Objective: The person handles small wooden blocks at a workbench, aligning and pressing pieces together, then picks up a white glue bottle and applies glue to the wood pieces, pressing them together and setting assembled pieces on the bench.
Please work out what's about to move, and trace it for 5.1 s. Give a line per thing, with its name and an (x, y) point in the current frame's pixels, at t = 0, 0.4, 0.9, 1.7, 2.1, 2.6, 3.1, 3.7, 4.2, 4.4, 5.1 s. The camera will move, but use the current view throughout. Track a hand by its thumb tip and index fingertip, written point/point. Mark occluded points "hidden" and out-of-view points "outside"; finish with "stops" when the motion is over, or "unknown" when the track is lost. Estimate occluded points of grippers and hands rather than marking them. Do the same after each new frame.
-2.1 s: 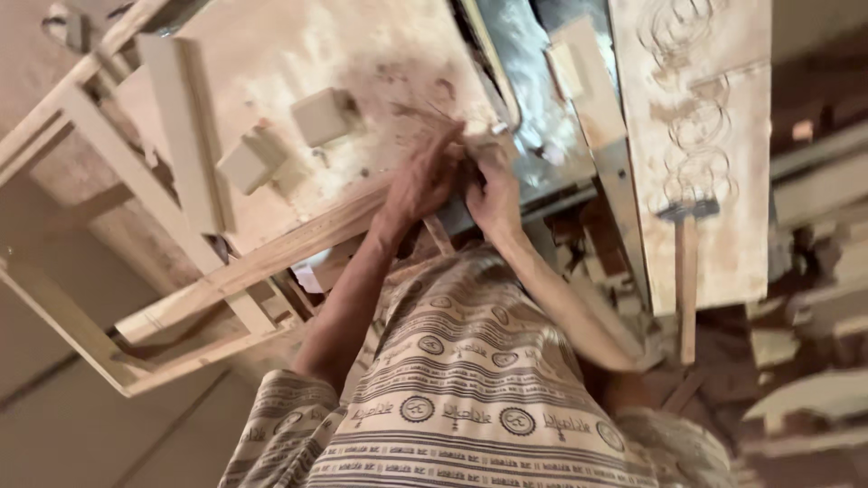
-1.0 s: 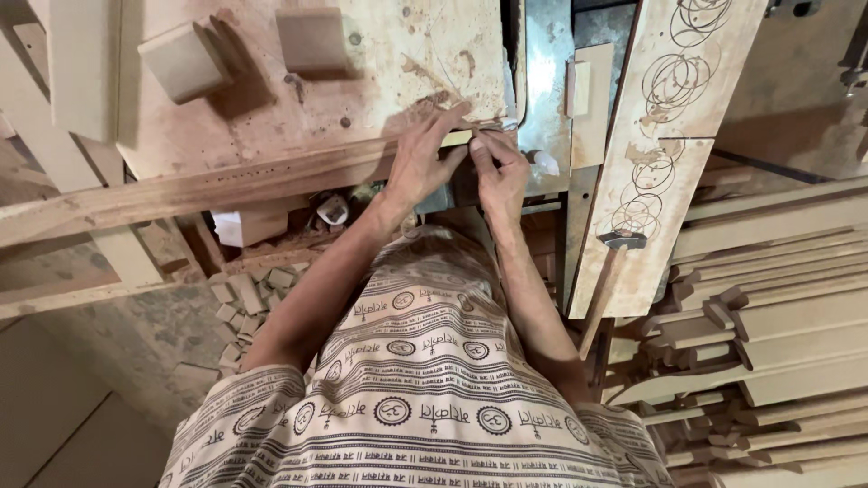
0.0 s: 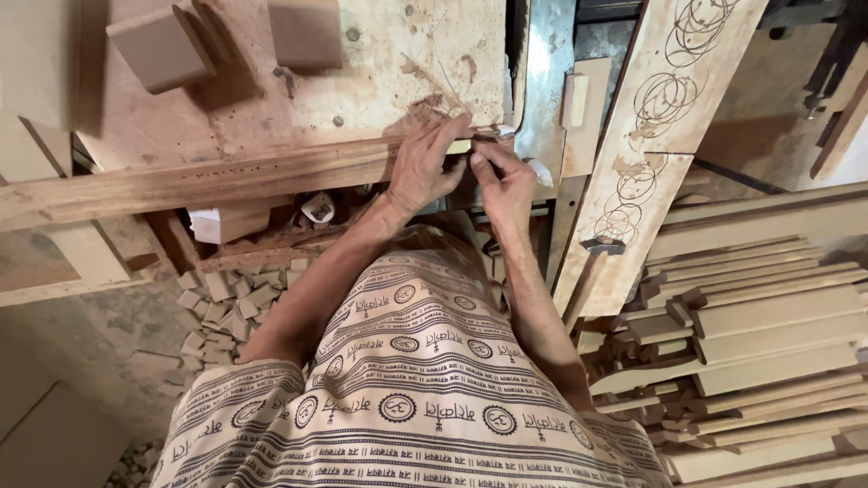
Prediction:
small white glue bottle: (540, 172) (540, 172) (540, 172) (540, 172) (540, 172) (540, 172) (540, 172) (540, 172) (540, 172) (545, 178) (428, 278)
left hand: (462, 159)/(463, 114) (465, 155)/(462, 111) (470, 141)/(469, 92) (364, 230)/(358, 227) (310, 240)/(309, 231) (336, 176)/(340, 169) (499, 207)/(506, 198) (460, 248)/(461, 243) (406, 299)/(405, 294) (354, 339)/(349, 335) (345, 285)/(345, 280)
right hand: (477, 159)/(478, 141) (485, 155)/(486, 143) (496, 128)/(499, 119) (420, 191)/(421, 171) (367, 213)/(367, 205) (533, 251)/(536, 248) (583, 261)/(623, 262) (595, 261)/(620, 248) (529, 173)/(568, 147) (524, 166)/(549, 152) (419, 278)/(429, 270)

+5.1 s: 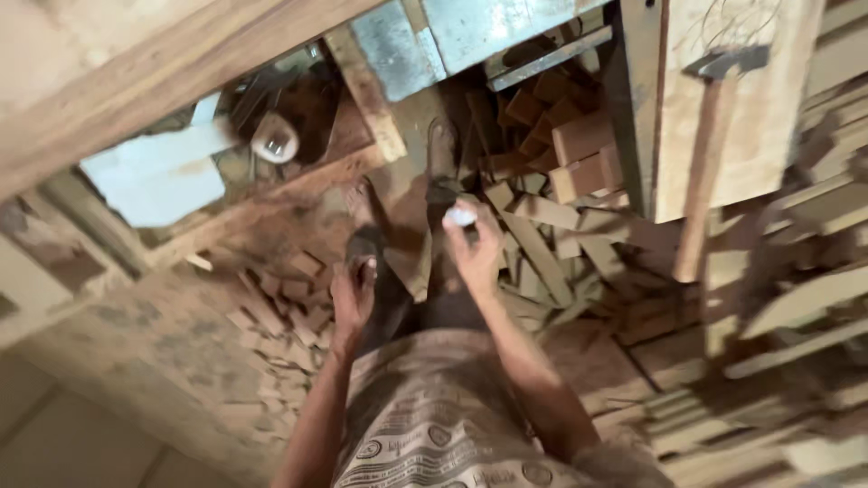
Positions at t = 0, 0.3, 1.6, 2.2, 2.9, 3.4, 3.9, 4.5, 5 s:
small white glue bottle: (461, 216) (422, 221) (459, 170) (501, 267) (607, 59) outside outside outside outside
left hand: (369, 265)/(369, 260) (354, 176)/(354, 168) (417, 110)/(415, 101) (486, 189)/(479, 189) outside outside outside outside outside
right hand: (449, 218)/(459, 202) (412, 220)/(420, 207) (451, 167)/(457, 158) (492, 272)/(504, 257) (600, 63)/(621, 45) outside outside outside outside

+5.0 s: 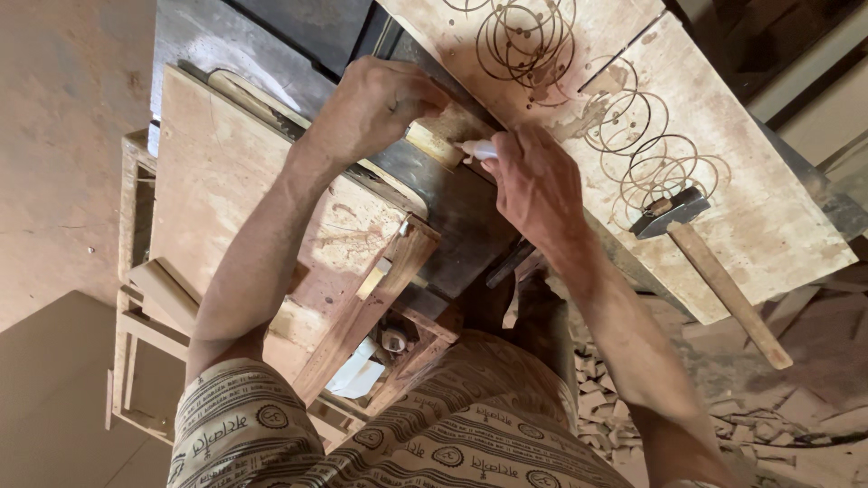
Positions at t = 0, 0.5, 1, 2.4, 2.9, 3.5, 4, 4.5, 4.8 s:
small white glue bottle: (481, 149) (486, 145) (481, 149) (496, 164) (477, 166) (486, 168) (475, 180) (525, 185) (495, 99)
left hand: (430, 101)/(442, 103) (436, 106)/(446, 105) (437, 107)/(445, 105) (435, 106)/(444, 108) (445, 116)/(453, 106) (446, 119)/(453, 110) (447, 119)/(453, 114) (451, 105)/(455, 104) (425, 49)/(439, 46)
right hand: (489, 158)/(503, 149) (492, 152)/(509, 146) (492, 156)/(509, 154) (505, 168)/(517, 163) (485, 179)/(500, 166) (491, 180)/(505, 171) (477, 191)/(490, 183) (522, 189)/(529, 173) (494, 107)/(498, 85)

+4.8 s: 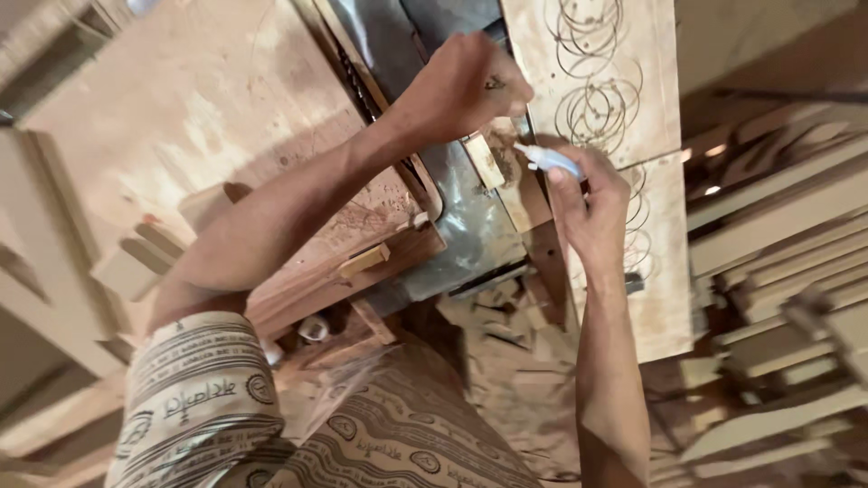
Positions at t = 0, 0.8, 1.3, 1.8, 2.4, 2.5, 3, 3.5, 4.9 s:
small white glue bottle: (551, 160) (518, 122) (526, 137) (586, 163) (636, 325) (613, 322) (567, 384) (582, 397) (576, 316)
left hand: (512, 91)/(523, 96) (521, 76)/(541, 75) (526, 83)/(536, 88) (541, 98)/(551, 102) (542, 301)/(550, 298) (519, 308)/(526, 305) (486, 309)/(491, 304) (479, 332)/(498, 310) (486, 238)/(469, 225)
right hand: (550, 166)/(555, 150) (539, 129)/(539, 105) (540, 150)/(545, 128) (595, 179)/(596, 163) (652, 328)/(632, 309) (623, 327)/(610, 308) (581, 390)/(563, 364) (592, 404)/(579, 375) (567, 324)/(583, 300)

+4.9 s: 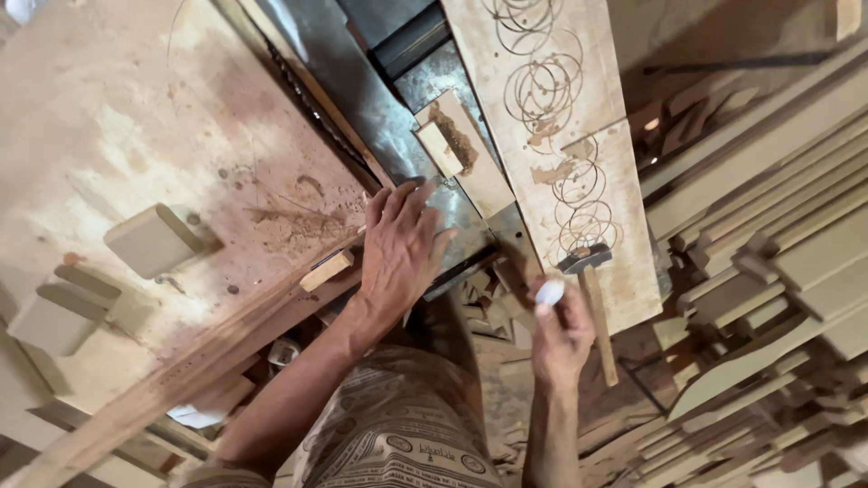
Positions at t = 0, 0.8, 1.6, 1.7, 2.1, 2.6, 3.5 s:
small white glue bottle: (549, 293) (594, 170) (610, 158) stops
left hand: (451, 228)/(431, 217) (401, 271)/(398, 258) (319, 308)/(257, 291) (317, 309)/(255, 293) (308, 305)/(248, 292) (305, 302)/(247, 288) (310, 317)/(259, 300)
right hand: (542, 302)/(553, 277) (570, 163)/(592, 158) (488, 174)/(489, 139) (485, 167)/(481, 128) (503, 167)/(486, 129) (524, 173)/(521, 164) (485, 197)/(511, 167)

